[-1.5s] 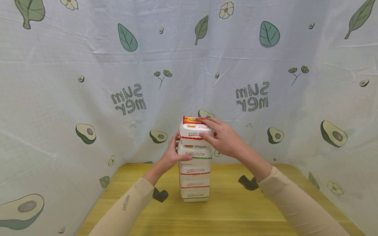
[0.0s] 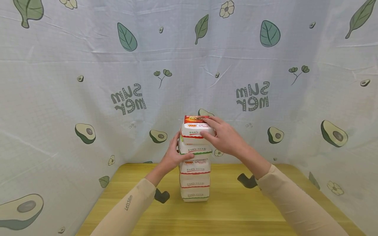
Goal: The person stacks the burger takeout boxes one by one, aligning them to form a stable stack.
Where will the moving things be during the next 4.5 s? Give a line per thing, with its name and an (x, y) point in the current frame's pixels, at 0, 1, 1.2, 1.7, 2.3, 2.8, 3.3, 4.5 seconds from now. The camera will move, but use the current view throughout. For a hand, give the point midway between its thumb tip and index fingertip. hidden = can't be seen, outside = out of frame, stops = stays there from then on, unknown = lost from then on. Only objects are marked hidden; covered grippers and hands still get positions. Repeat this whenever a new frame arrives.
left hand: (194, 142) (193, 144) (195, 144) (196, 144) (196, 145) (196, 146) (195, 146) (199, 151)

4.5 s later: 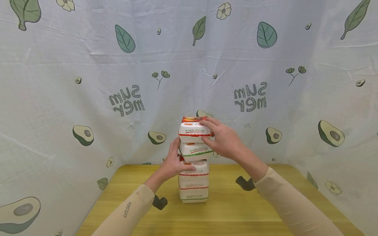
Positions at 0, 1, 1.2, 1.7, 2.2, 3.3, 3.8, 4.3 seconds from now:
left hand: (197, 151) (197, 150) (197, 151) (196, 149) (194, 147) (194, 150) (195, 146) (193, 145)

